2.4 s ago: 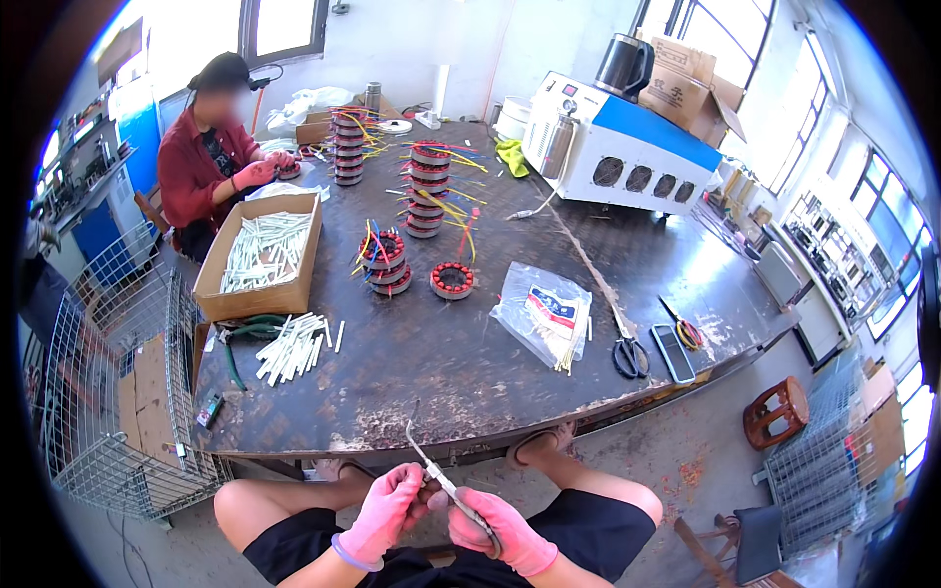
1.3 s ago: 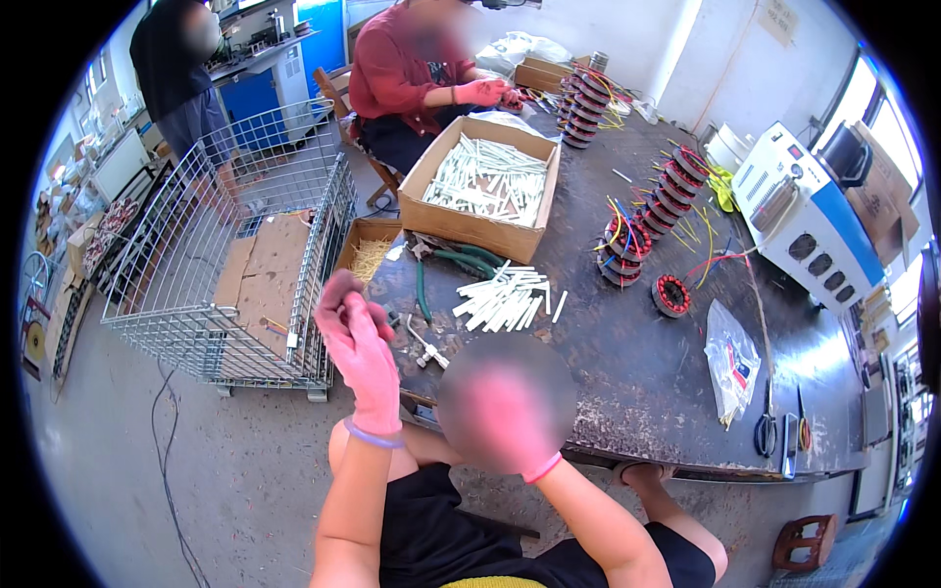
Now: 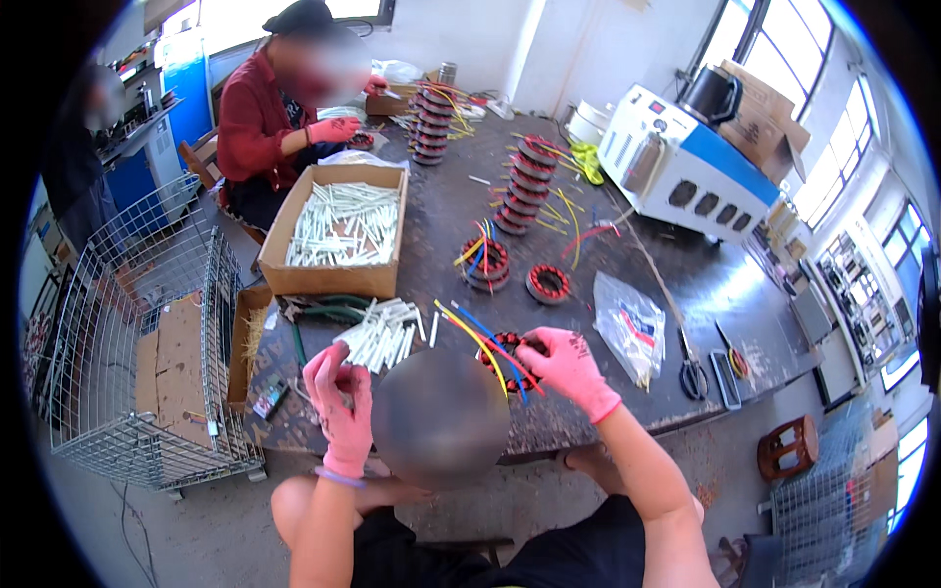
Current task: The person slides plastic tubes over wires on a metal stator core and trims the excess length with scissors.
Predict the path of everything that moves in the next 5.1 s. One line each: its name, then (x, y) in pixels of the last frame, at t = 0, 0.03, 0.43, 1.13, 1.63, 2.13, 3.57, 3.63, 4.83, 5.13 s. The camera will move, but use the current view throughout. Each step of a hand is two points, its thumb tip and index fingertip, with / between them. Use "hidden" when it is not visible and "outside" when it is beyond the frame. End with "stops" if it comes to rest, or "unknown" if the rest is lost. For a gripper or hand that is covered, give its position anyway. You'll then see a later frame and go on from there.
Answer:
stator core with colored wires: (507, 362) (514, 373) (509, 397) (498, 389) (499, 389) (503, 392) (509, 393) (508, 393) (528, 398) (530, 398)
left hand: (356, 374)/(339, 346) (363, 375)/(346, 346) (422, 399)/(419, 374) (476, 406)/(460, 410) (477, 402)/(459, 390) (471, 406)/(463, 392) (520, 420)/(503, 407) (519, 417)/(500, 406) (536, 412)/(533, 402) (546, 411)/(547, 396)
right hand: (522, 348)/(525, 345) (523, 363)/(526, 359) (516, 391)/(532, 389) (487, 404)/(504, 405) (491, 406)/(506, 402) (499, 404)/(506, 402) (531, 390)/(531, 382) (533, 390)/(533, 382) (565, 379)/(554, 367) (569, 433)/(569, 399)

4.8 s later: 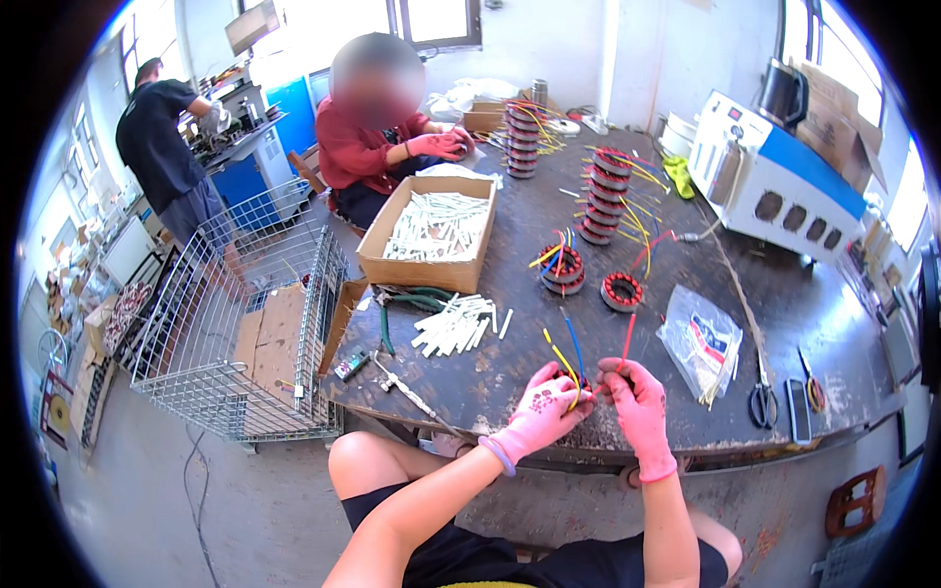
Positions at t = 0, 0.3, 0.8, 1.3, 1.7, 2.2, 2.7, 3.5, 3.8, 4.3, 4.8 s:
long white plastic tube: hidden hidden hidden hidden hidden hidden (406, 125) (626, 385) (622, 388) (614, 396) (653, 385)
left hand: (588, 410)/(587, 401) (596, 409)/(601, 395) (596, 452)/(610, 449) (594, 455)/(607, 451) (594, 448)/(608, 444) (595, 452)/(608, 446) (567, 413)/(591, 416) (568, 399)/(575, 400) (569, 395)/(573, 399) (578, 397)/(579, 396) (592, 371)/(600, 369)
right hand: (612, 376)/(603, 364) (566, 402)/(566, 368) (434, 244)/(437, 240) (432, 247)/(440, 237) (428, 240)/(443, 233) (433, 215)/(449, 211) (410, 143)/(417, 151) (620, 399)/(622, 399) (633, 402)/(642, 396) (635, 398)/(633, 397) (643, 395)/(642, 389)

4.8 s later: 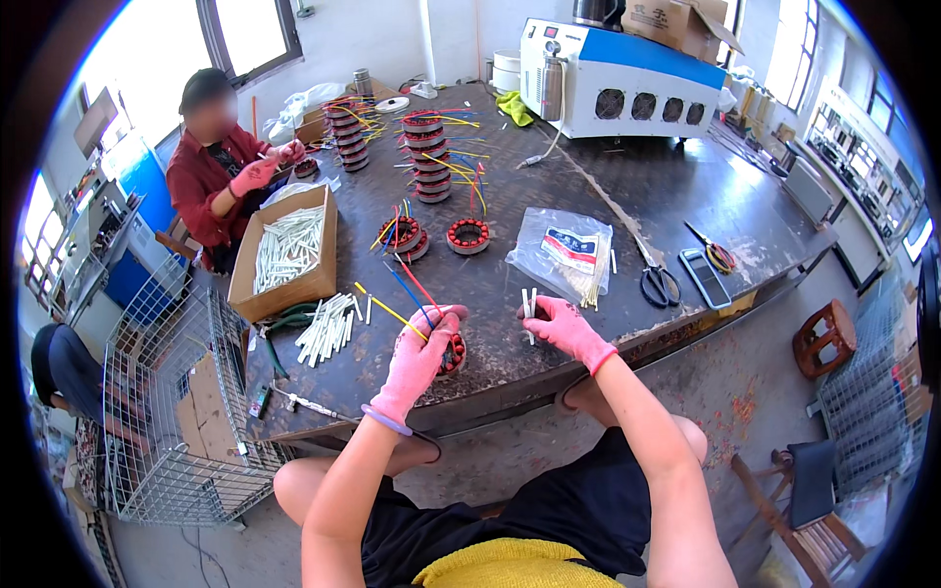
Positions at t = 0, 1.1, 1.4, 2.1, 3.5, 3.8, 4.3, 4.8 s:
long white plastic tube: (531, 310) (475, 207) (460, 209) (487, 247) hidden hidden (482, 367) (495, 328)
long white plastic tube: hidden (461, 206) (444, 212) (438, 226) (456, 334) (459, 341) (463, 353) (444, 346)
long white plastic tube: hidden hidden hidden (474, 239) hidden hidden (477, 361) (484, 334)
left hand: (450, 320)/(460, 315) (457, 327)/(467, 320) (455, 333)/(466, 323) (454, 326)/(465, 318) (448, 317)/(461, 305) (452, 321)/(463, 313) (446, 314)/(460, 302) (423, 320)/(432, 313)
right hand: (524, 322)/(523, 317) (450, 222)/(453, 229) (439, 229)/(443, 235) (461, 261)/(452, 262) (452, 351)/(459, 341) (455, 362)/(458, 352) (465, 359)/(462, 347) (475, 329)/(466, 336)

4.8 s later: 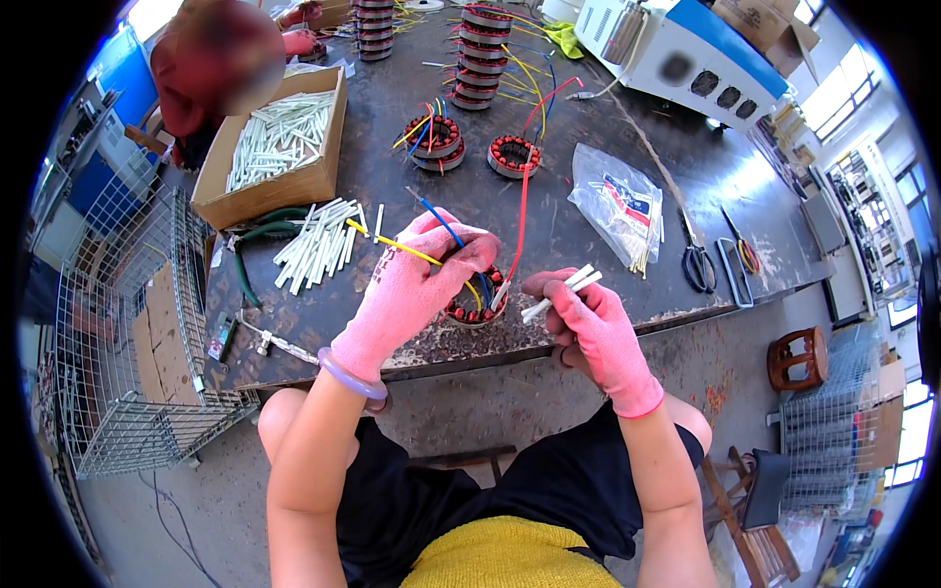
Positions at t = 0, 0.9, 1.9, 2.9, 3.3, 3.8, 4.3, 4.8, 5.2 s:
stator core with colored wires: (475, 295) (482, 305) (482, 303) (481, 303) (473, 304) (494, 305) (506, 306) stops
long white plastic tube: (575, 287) (633, 179) (588, 158) (600, 206) (549, 257) (537, 311) (543, 316) (520, 320) (602, 299)
long white plastic tube: (559, 291) (575, 161) (533, 146) (549, 176) (519, 229) (513, 284) hidden hidden hidden
left hand: (477, 255)/(487, 247) (492, 277)/(486, 277) (501, 281)/(491, 281) (500, 280)/(494, 275) (498, 290)/(486, 208) (517, 250)/(541, 244) (538, 252)/(547, 251) (548, 255)/(563, 243) (522, 287)/(519, 260)
right hand: (553, 284)/(528, 286) (550, 164)/(545, 161) (503, 158)/(529, 153) (511, 193)/(559, 200) (493, 250)/(526, 250) (510, 303)/(519, 294) (523, 307)/(521, 296) (514, 310)/(517, 302) (595, 295)/(575, 287)

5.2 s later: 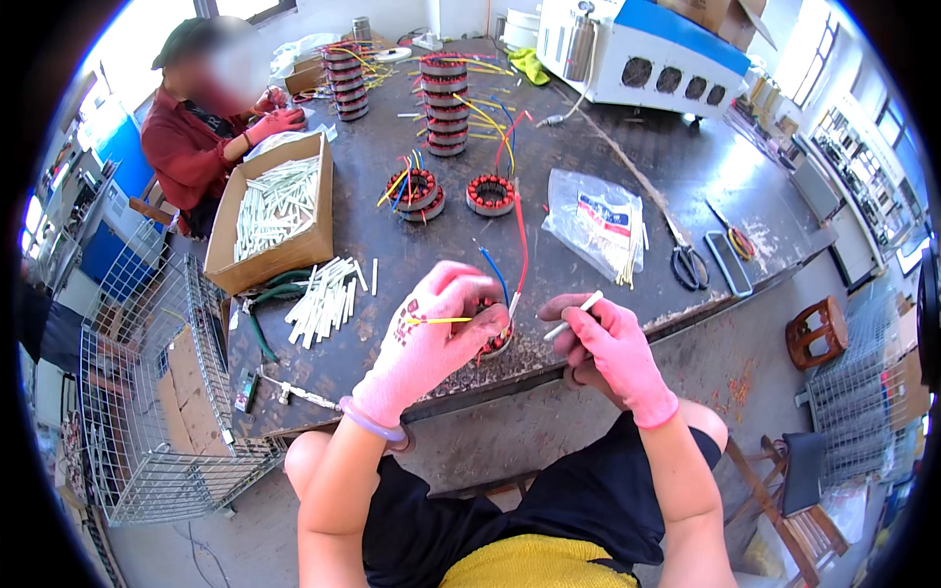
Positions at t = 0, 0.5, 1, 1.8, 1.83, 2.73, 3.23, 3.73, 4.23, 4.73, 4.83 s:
stator core with colored wires: (490, 334) (493, 333) (487, 332) (478, 331) (474, 331) (462, 338) (460, 339) (475, 343) stops
long white plastic tube: (573, 316) (542, 259) (485, 296) (488, 339) (488, 341) (481, 320) (463, 343) (484, 325) stops
left hand: (497, 317)/(492, 293) (513, 330)/(499, 334) (514, 345)/(502, 317) (465, 283)/(471, 269) (458, 280)/(458, 262) (461, 322)/(460, 315) (449, 332)/(443, 313) (470, 310)/(481, 301) (479, 299)/(489, 294) stops
right hand: (569, 313)/(551, 309) (515, 272)/(506, 266) (475, 319)/(477, 303) (485, 358)/(490, 342) (486, 360)/(492, 342) (473, 374)/(483, 314) (496, 358)/(497, 322) (481, 347)/(487, 337) (476, 352)/(493, 344) (481, 347)/(488, 338) (482, 346)/(493, 337)

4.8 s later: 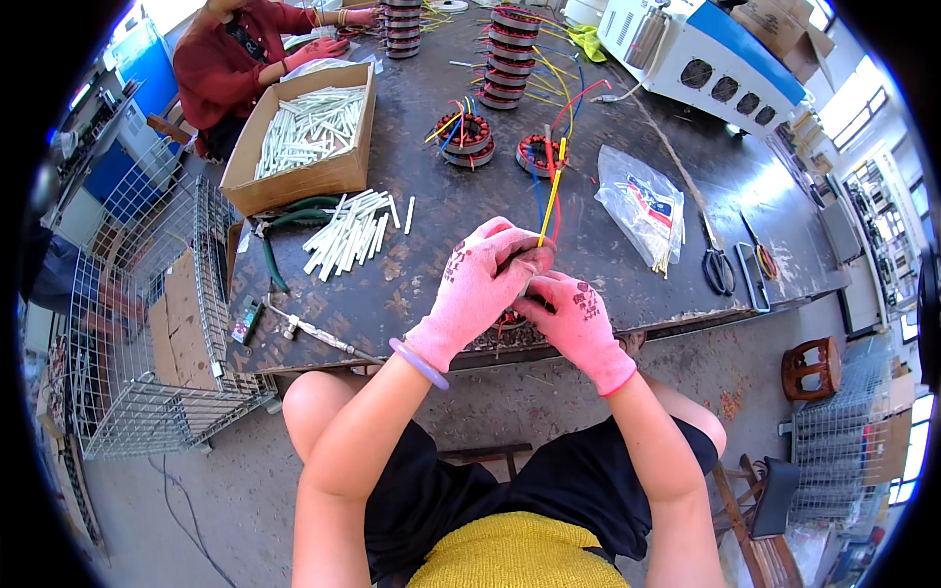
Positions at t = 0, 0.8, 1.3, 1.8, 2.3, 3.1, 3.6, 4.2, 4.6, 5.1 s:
stator core with colored wires: (510, 306) (501, 295) (501, 295) (502, 292) (500, 295) (501, 294) (501, 295) (498, 295) (490, 298) (489, 300)
short white plastic tube: hidden hidden (453, 283) (494, 389) (504, 384) (511, 383) (509, 378) (499, 315) (498, 290) (491, 303)
left hand: (531, 257)/(544, 249) (406, 202)/(393, 196) (447, 282)/(453, 255) (465, 326)/(481, 299) (500, 341)/(508, 308) (496, 337)/(506, 307) (493, 337)/(510, 308) (504, 326)/(501, 308) (490, 327)/(484, 263) (480, 318)/(470, 246)
right hand: (517, 306)/(528, 299) (512, 382)/(514, 361) (517, 389)/(509, 371) (494, 395)/(482, 397) (504, 389)/(491, 393) (511, 385)/(495, 391) (513, 379)/(496, 387) (533, 326)/(545, 301) (493, 338)/(518, 283) (509, 292)/(496, 283)

